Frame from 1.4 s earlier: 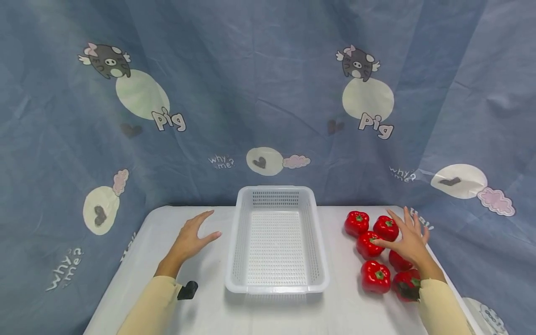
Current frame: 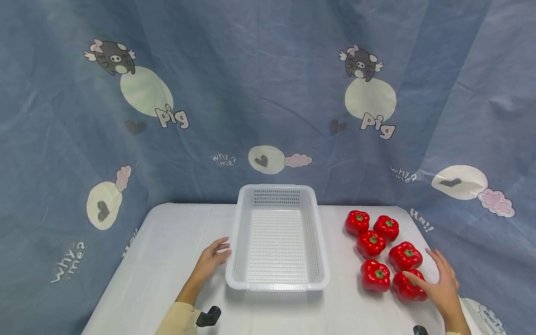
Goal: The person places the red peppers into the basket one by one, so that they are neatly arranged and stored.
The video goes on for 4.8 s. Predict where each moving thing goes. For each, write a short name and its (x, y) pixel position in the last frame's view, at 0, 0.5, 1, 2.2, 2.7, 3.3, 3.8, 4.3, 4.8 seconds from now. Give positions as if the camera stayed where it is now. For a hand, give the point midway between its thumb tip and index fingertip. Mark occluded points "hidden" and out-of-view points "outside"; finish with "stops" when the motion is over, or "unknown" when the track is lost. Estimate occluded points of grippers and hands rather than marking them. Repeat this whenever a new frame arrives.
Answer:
red bell pepper: (410, 286) (410, 286) (410, 285) (410, 288) (410, 288) (414, 285) (418, 276) (416, 267) (401, 253)
right hand: (408, 258) (406, 268) (401, 273) (404, 282) (406, 283) (411, 279) (416, 269) (416, 262) (399, 247)

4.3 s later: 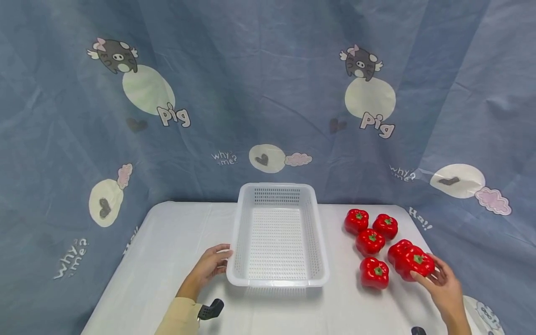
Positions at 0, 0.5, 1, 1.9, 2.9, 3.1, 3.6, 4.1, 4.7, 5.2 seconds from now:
red bell pepper: (415, 263) (401, 250) (381, 237) (355, 221) (321, 206) (315, 205) (302, 204) (287, 205) (275, 205) (267, 202)
right hand: (414, 259) (398, 245) (378, 234) (353, 216) (319, 201) (313, 200) (299, 200) (284, 201) (271, 202) (263, 199)

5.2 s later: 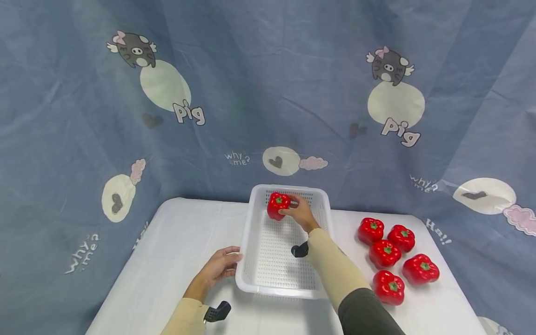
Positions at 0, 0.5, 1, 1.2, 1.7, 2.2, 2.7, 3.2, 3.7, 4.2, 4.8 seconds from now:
right hand: (275, 202) (270, 203) (266, 205) (266, 204) (266, 203) (268, 202) (275, 202) (288, 204) (310, 214) (335, 229) (365, 249)

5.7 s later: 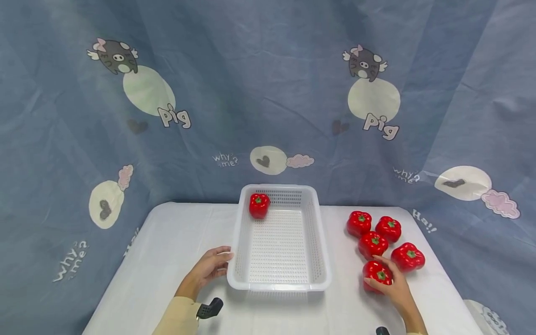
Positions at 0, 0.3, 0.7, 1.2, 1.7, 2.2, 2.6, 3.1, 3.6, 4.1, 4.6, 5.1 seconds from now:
red bell pepper: (377, 276) (377, 276) (375, 276) (371, 271) (365, 261) (359, 249) (351, 240) (337, 229) (319, 224) (303, 218) (287, 219) (277, 220)
right hand: (362, 264) (363, 269) (365, 269) (362, 265) (359, 255) (353, 243) (347, 236) (330, 226) (311, 221) (296, 214) (281, 213) (270, 215)

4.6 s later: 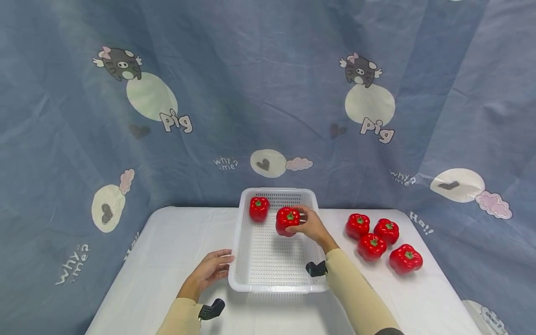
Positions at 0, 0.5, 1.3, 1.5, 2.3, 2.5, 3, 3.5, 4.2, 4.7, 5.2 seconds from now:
red bell pepper: (287, 221) (277, 223) (264, 225) (261, 226) (257, 226) stops
right hand: (281, 216) (270, 218) (258, 220) (255, 221) (251, 222) (251, 222) (262, 221) (276, 219) (305, 222) (333, 226) (361, 235)

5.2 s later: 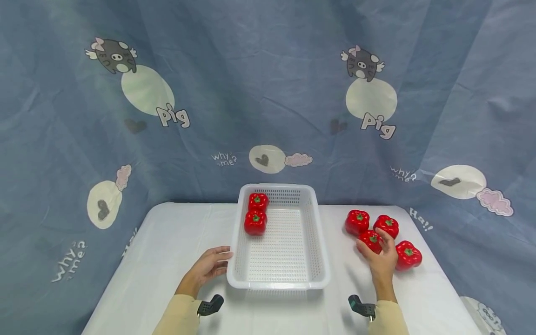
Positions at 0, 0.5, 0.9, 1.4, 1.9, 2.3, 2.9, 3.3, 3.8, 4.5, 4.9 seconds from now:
red bell pepper: (371, 242) (372, 242) (371, 242) (366, 243) (364, 245) (360, 245) (355, 239) (349, 230) (339, 225) (320, 223) (306, 223)
right hand: (361, 232) (364, 233) (361, 234) (358, 237) (356, 240) (353, 241) (349, 234) (345, 225) (335, 220) (314, 218) (300, 217)

